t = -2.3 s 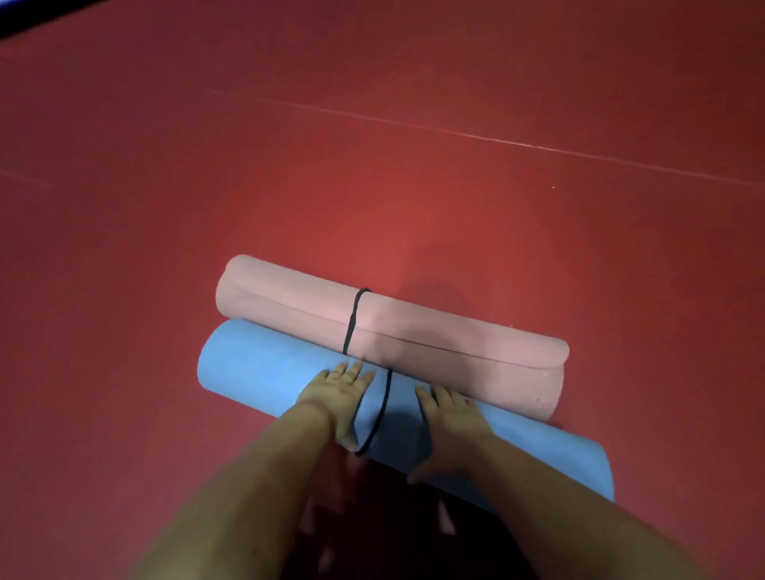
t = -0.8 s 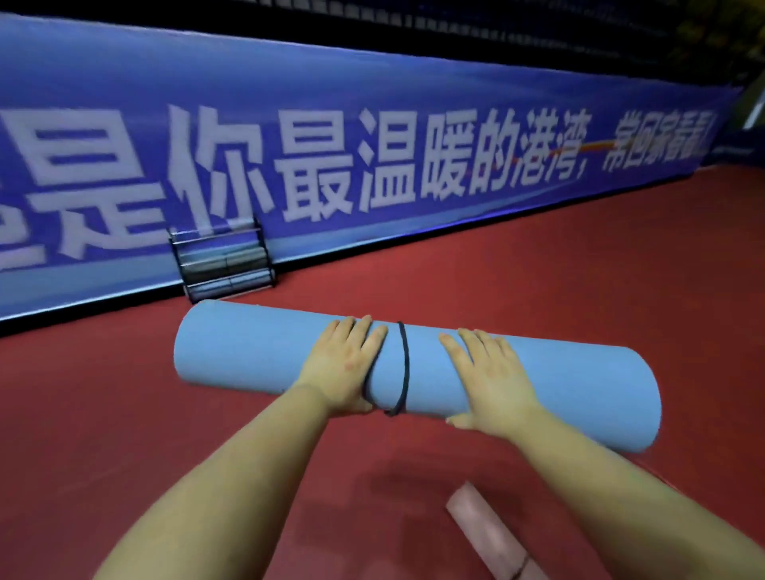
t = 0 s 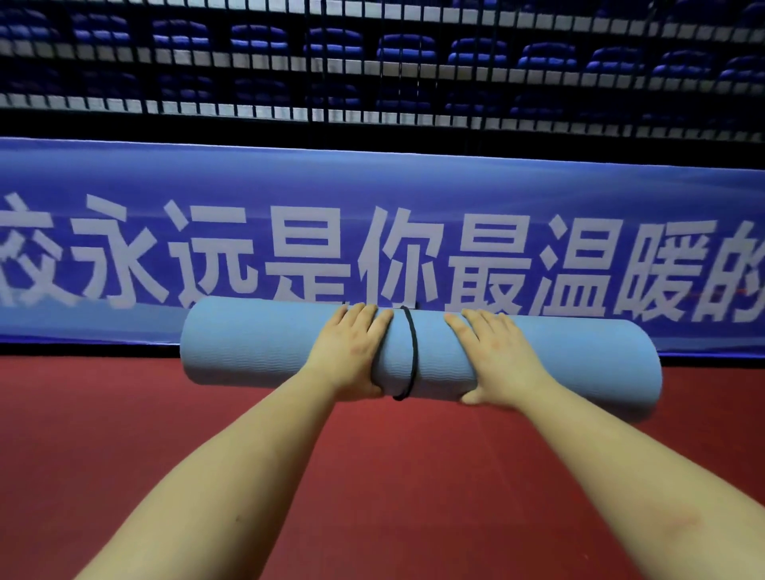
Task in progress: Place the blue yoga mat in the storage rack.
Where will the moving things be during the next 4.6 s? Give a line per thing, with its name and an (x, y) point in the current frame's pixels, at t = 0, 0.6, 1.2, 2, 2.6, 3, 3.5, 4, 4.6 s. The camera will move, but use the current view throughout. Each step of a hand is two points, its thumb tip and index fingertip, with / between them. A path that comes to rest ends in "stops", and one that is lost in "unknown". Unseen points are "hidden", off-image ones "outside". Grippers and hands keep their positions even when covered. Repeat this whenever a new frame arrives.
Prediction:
rolled blue yoga mat: (418, 354) (442, 309) (467, 279) (487, 271) (485, 267) (483, 279) (478, 311) (468, 317) (461, 317)
left hand: (391, 385)/(392, 304) (426, 329)/(421, 289) (455, 289)/(454, 263) (479, 281)/(473, 267) (479, 275)/(473, 265) (477, 285)/(472, 274) (471, 317)/(469, 304) (461, 321)/(459, 309) (454, 323)/(452, 310)
right hand: (451, 394)/(445, 307) (465, 338)/(456, 294) (477, 292)/(475, 263) (496, 279)/(490, 260) (492, 273)/(487, 258) (490, 284)/(484, 271) (483, 317)/(480, 303) (478, 326)/(474, 314) (466, 324)/(463, 309)

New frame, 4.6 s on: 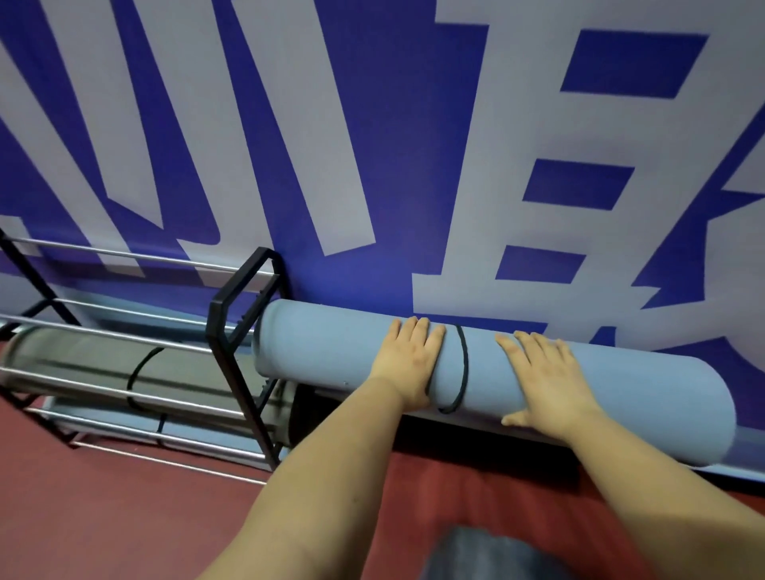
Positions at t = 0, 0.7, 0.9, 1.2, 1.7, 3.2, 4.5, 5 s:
rolled blue yoga mat: (476, 371) (427, 356) (375, 355) (351, 356) (345, 352) (307, 354) (257, 341) (248, 344)
left hand: (433, 394)/(439, 318) (385, 377)/(389, 309) (340, 379)/(344, 308) (333, 390)/(342, 311) (329, 375)/(340, 312) (193, 368)/(200, 299) (144, 368)/(152, 294) (149, 361)/(155, 298)
right hand: (494, 414)/(500, 327) (446, 396)/(448, 314) (399, 391)/(399, 312) (358, 389)/(363, 311) (363, 376)/(360, 310) (356, 391)/(353, 314) (185, 405)/(192, 403) (218, 360)/(203, 300)

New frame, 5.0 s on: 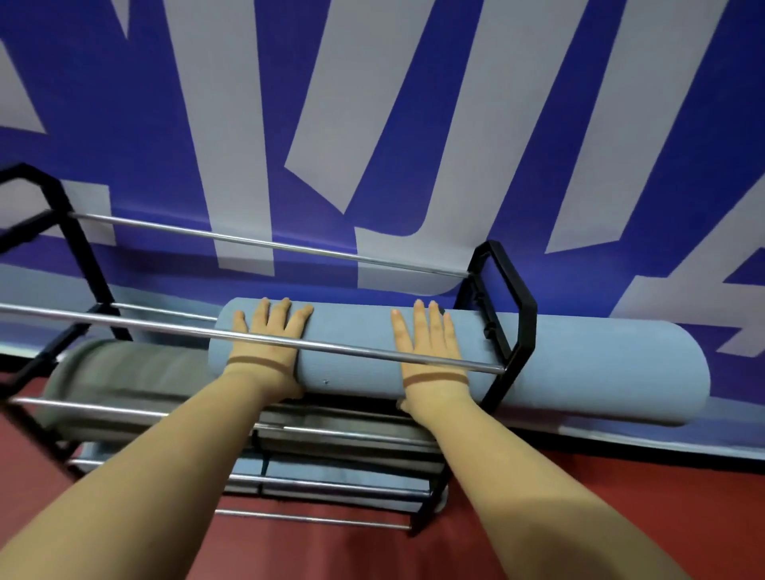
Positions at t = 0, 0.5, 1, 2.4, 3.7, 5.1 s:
rolled blue yoga mat: (460, 356) (458, 353) (459, 351) (295, 335) (274, 331) (261, 334)
left hand: (307, 383)/(308, 301) (357, 392)/(362, 297) (357, 387)/(355, 298) (158, 369)/(174, 279) (152, 373)/(158, 274) unknown
right hand: (407, 378)/(398, 302) (405, 359)/(399, 307) (403, 354)/(395, 307) (220, 347)/(216, 278) (198, 411)/(193, 338) unknown

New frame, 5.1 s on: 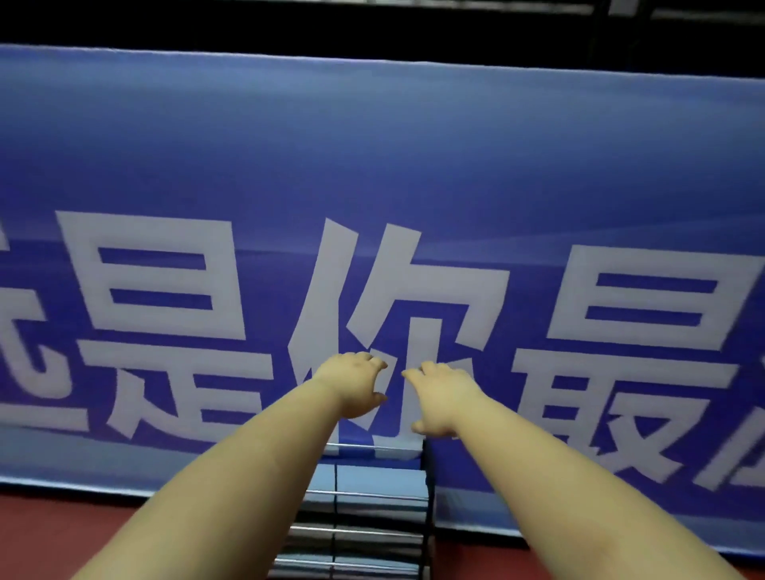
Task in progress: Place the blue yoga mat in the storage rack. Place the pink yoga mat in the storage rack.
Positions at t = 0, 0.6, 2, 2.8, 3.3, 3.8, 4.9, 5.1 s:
left hand: (388, 389)/(389, 352) outside unknown

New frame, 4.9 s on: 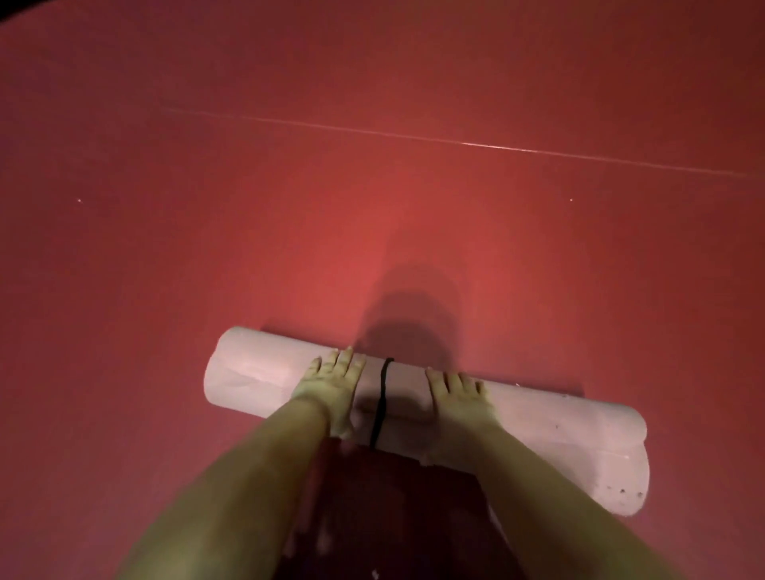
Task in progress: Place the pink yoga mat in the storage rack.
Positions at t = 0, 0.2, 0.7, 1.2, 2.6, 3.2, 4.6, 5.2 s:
left hand: (354, 431)/(361, 347) (348, 433)/(363, 340) (350, 430)/(355, 349) outside unknown
right hand: (422, 459)/(431, 365) (428, 452)/(433, 355) (433, 449)/(430, 367) (27, 238)/outside unknown

